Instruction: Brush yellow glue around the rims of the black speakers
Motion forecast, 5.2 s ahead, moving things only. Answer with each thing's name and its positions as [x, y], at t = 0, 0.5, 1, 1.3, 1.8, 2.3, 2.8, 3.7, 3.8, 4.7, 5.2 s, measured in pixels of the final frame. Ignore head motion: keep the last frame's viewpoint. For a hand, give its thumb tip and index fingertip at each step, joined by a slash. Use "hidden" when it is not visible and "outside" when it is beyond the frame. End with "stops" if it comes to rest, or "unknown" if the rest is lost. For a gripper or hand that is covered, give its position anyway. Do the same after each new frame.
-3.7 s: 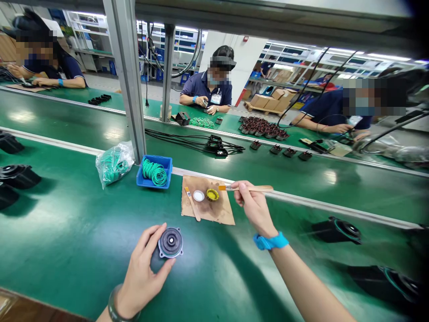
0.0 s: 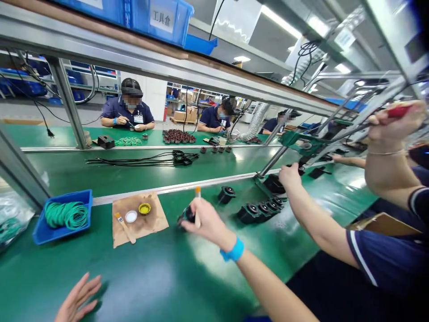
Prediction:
wide wooden brush with orange bristles: [198, 206] [154, 212] [77, 222] outside outside outside [56, 233] [77, 202] [94, 201] [111, 285] [114, 304]
black speaker: [186, 217] hidden hidden hidden hidden hidden hidden [212, 201] stops
black speaker: hidden hidden hidden hidden hidden outside outside [85, 298] [92, 302] [90, 304] [89, 303]
green rubber ring: hidden hidden hidden hidden hidden hidden hidden hidden [77, 230] [77, 310] [78, 306]

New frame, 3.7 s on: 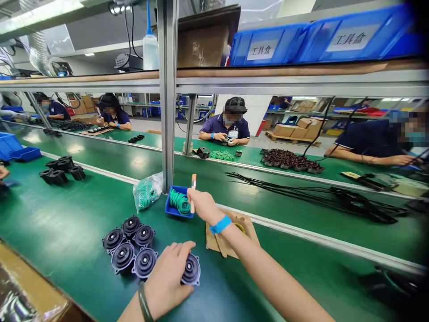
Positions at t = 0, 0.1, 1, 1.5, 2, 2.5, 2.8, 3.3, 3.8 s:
wide wooden brush with orange bristles: [193, 193] [207, 199] [223, 280] [229, 299] [245, 274] [232, 277] [234, 266] [231, 270] [228, 295]
black speaker: [189, 269] [193, 277] [197, 278] [196, 277] [196, 281] [196, 283] [198, 288] [201, 297] [199, 294]
green rubber ring: hidden [194, 215] [194, 275] [195, 273] [197, 277] [197, 278] [199, 283] [204, 292] [203, 289]
left hand: [184, 286]/[192, 245] [191, 300]/[191, 245] [194, 286]/[190, 272] [189, 291]/[194, 286] [198, 295]/[189, 262] [199, 296]/[189, 262] [201, 300]/[192, 264] [192, 295]/[199, 270] [192, 292]/[196, 268]
right hand: [190, 201]/[190, 201] [199, 209]/[200, 210] [204, 289]/[202, 270] [216, 298]/[214, 304] [242, 263]/[231, 276] [221, 267]/[223, 285] [222, 263]/[221, 280] [215, 269]/[215, 284] [212, 290]/[210, 291]

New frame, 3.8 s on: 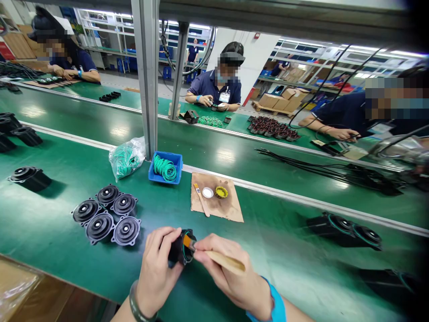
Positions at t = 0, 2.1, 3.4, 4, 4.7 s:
wide wooden brush with orange bristles: [213, 255] [255, 182] [167, 159] [196, 214] [212, 261]
black speaker: [182, 248] [314, 220] stops
black speaker: [126, 232] [148, 239] [179, 248] stops
left hand: [175, 250]/[180, 231] [145, 243]/[155, 225] [177, 261]/[175, 229] [179, 261]/[173, 236] [170, 260]/[175, 256]
right hand: [198, 253]/[195, 253] [242, 190]/[249, 190] [164, 167]/[165, 165] [184, 233]/[196, 227] [195, 265]/[201, 271]

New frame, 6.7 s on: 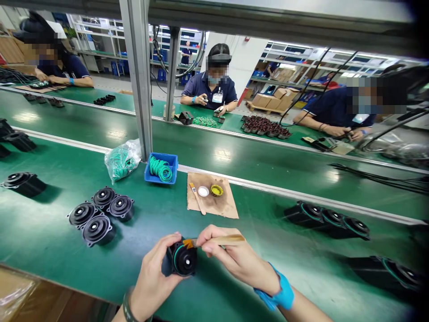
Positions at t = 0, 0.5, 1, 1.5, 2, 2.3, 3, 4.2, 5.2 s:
wide wooden brush with orange bristles: [214, 241] [220, 245] [211, 289] [237, 259] [236, 184] [230, 183] [242, 198] [219, 224] [215, 282]
green rubber ring: [184, 259] [188, 257] [187, 253] [183, 254] [187, 254] [186, 252] [188, 248] [188, 254] [189, 251]
left hand: [185, 267]/[180, 241] [173, 260]/[180, 245] [175, 259]/[179, 242] [180, 258]/[176, 241] [184, 262]/[180, 239] [183, 261]/[179, 237] [185, 258]/[182, 236] [187, 255]/[180, 240] [180, 259]/[181, 240]
right hand: [202, 243]/[197, 250] [202, 245]/[201, 258] [194, 293]/[194, 293] [218, 262]/[213, 277] [232, 177]/[232, 194] [224, 178]/[227, 194] [242, 190]/[228, 201] [210, 217]/[210, 241] [202, 280]/[195, 282]

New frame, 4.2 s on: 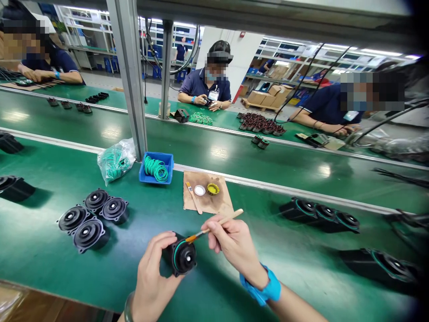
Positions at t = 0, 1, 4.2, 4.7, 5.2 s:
wide wooden brush with orange bristles: [214, 225] [212, 287] hidden hidden [171, 152]
black speaker: [181, 256] [180, 254] [283, 203] stops
black speaker: [115, 210] [115, 210] hidden hidden [191, 256]
right hand: [206, 219]/[206, 243] [198, 286]/[190, 287] unknown

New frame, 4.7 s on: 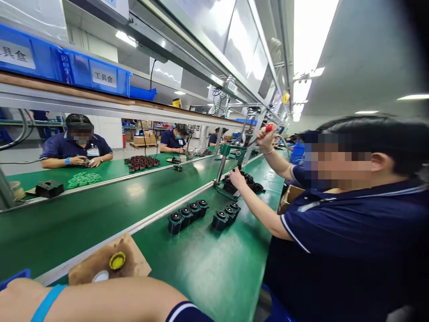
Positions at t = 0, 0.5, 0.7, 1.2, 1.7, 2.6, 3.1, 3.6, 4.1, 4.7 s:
wide wooden brush with orange bristles: hidden [7, 286] [56, 277] outside outside [149, 230] [126, 248] [124, 250] [137, 245] [153, 310]

